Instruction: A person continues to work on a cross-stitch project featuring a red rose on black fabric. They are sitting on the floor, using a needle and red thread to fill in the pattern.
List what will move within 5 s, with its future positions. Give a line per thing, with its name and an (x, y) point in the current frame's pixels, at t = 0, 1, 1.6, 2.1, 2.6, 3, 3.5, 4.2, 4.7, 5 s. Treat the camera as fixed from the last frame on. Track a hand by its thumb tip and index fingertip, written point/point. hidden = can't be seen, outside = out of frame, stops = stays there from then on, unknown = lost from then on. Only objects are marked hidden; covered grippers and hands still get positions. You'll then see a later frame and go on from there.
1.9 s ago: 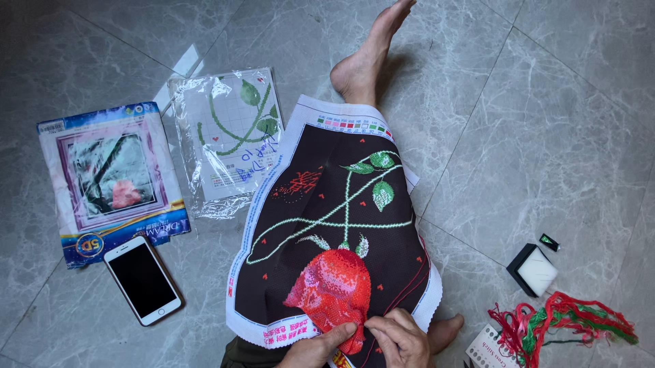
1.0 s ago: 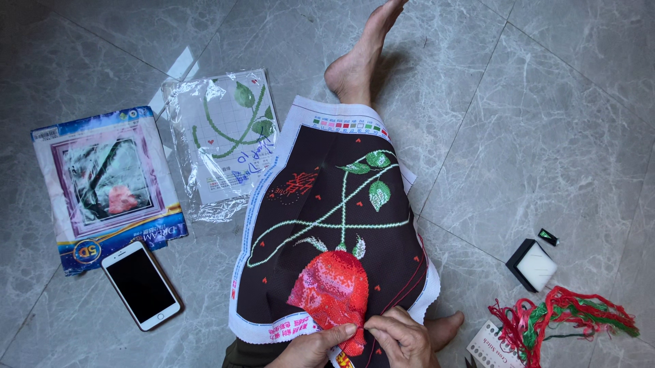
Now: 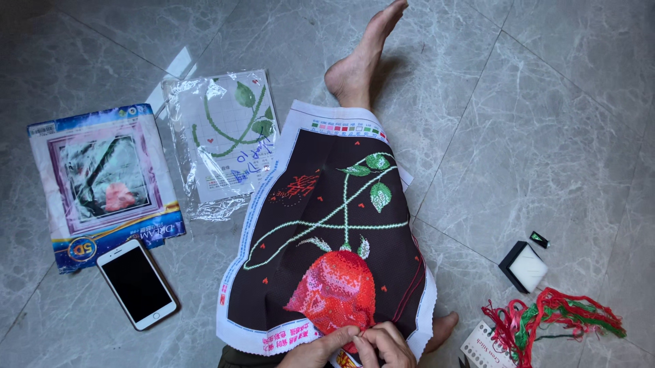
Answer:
needle with red thread: (359, 333) (369, 327) (363, 324) (363, 324) (363, 323) (362, 322) (363, 324) (396, 312) (364, 321) (365, 325)
left hand: (355, 326)/(360, 325) (352, 328)/(357, 313) (349, 326)/(353, 312) (351, 325)/(352, 316) (349, 323)/(351, 317) (348, 321)/(353, 315) stops
right hand: (357, 335)/(357, 340) (372, 333)/(374, 324) (376, 331)/(365, 321) (376, 330)/(366, 322) (375, 332)/(365, 321) (371, 327)/(364, 321) (372, 327)/(367, 322) (411, 309)/(406, 317) (377, 333)/(367, 321) (380, 331)/(367, 324)

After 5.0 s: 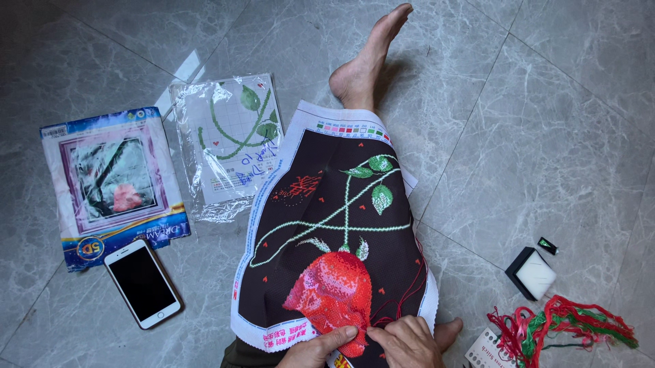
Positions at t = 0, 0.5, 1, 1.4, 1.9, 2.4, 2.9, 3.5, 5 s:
right hand: (382, 335)/(369, 327) (384, 334)/(368, 325) (384, 336)/(368, 324) (381, 334)/(367, 323) (380, 334)/(366, 323) (377, 335)/(366, 324) (373, 334)/(366, 323) (365, 333)/(365, 320) (373, 332)/(367, 325)

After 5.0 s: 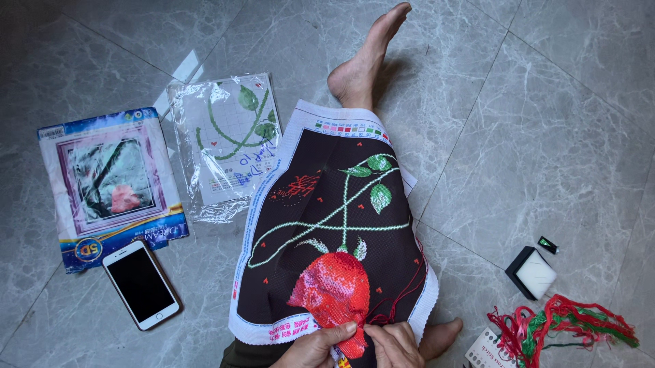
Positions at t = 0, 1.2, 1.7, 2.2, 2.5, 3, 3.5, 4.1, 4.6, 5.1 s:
needle with red thread: (364, 326) (370, 327) (367, 327) (366, 328) (366, 329) (366, 329) (366, 328) (366, 329) (354, 318) (306, 273)
left hand: (353, 325)/(357, 308) (363, 328)/(364, 327) (356, 330)/(361, 317) (355, 329)/(358, 315) (356, 331)/(358, 316) (356, 331)/(356, 317) (356, 329)/(356, 316) (356, 329)/(356, 315) (353, 324)/(356, 317) (341, 317)/(346, 304)
right hand: (372, 332)/(365, 325) (376, 332)/(372, 327) (375, 336)/(369, 328) (376, 336)/(368, 328) (374, 336)/(368, 330) (373, 335)/(369, 331) (375, 335)/(368, 328) (374, 333)/(368, 329) (357, 329)/(356, 313) (311, 283)/(308, 290)

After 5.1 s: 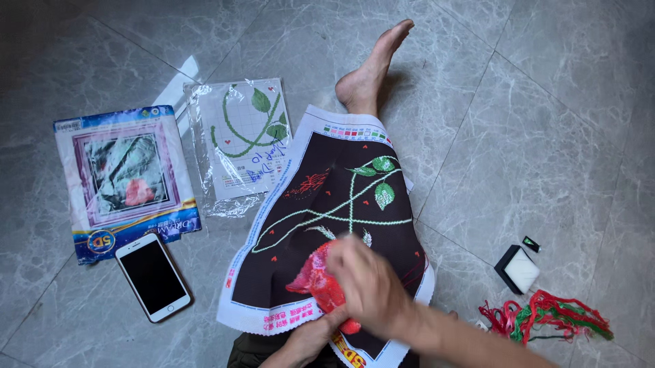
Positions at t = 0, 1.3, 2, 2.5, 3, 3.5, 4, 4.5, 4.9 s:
needle with red thread: (332, 250) (363, 222) (351, 237) (471, 137) (430, 217) (355, 272) (352, 239) (355, 231) (360, 312)
left hand: (352, 301)/(355, 290) (344, 298)/(346, 292) (341, 306)/(348, 302) (341, 302)/(345, 296) (342, 307)/(342, 293) (346, 312)/(353, 299) stops
right hand: (337, 259)/(333, 266) (367, 223)/(370, 226) (358, 238)/(360, 243) (491, 126)/(487, 138) (398, 261)/(384, 244) (356, 279)/(359, 280) (359, 232)/(355, 234) (359, 233)/(362, 229) (375, 313)/(364, 317)

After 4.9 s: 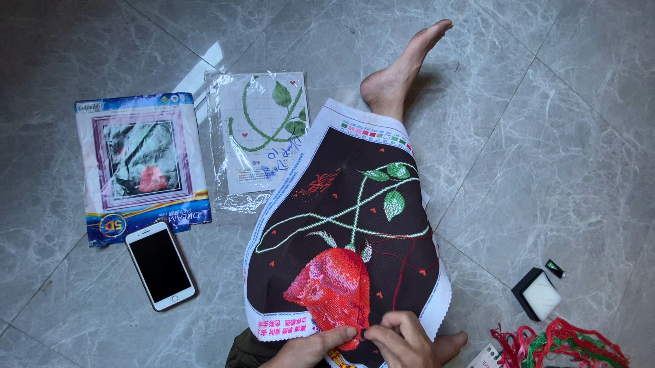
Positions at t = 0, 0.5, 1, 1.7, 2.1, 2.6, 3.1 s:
needle with red thread: (364, 331) (384, 337) (381, 332) stops
left hand: (355, 326)/(354, 317) (379, 317)/(385, 313) (370, 320)/(372, 313) (368, 325)/(370, 319) (369, 327)/(375, 321) (369, 327)/(375, 326) (369, 324)/(370, 320)
right hand: (380, 334)/(368, 337) (395, 342)/(386, 339) (393, 341)/(383, 338) (388, 344)/(383, 339) (388, 345)/(383, 338) (389, 346)/(382, 337) (385, 341)/(380, 336)

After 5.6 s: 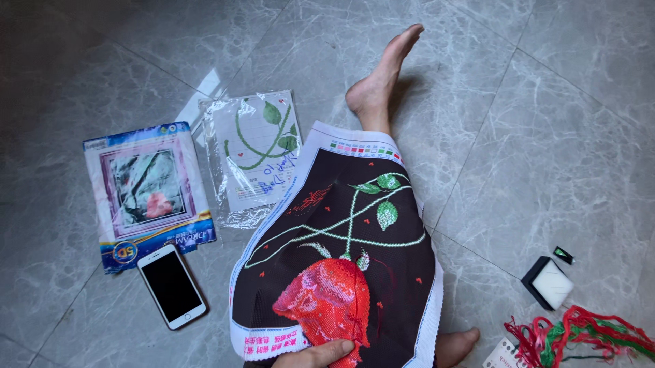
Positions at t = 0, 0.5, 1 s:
left hand: (352, 339)/(351, 334) (339, 331)/(335, 310) (338, 331)/(339, 317)

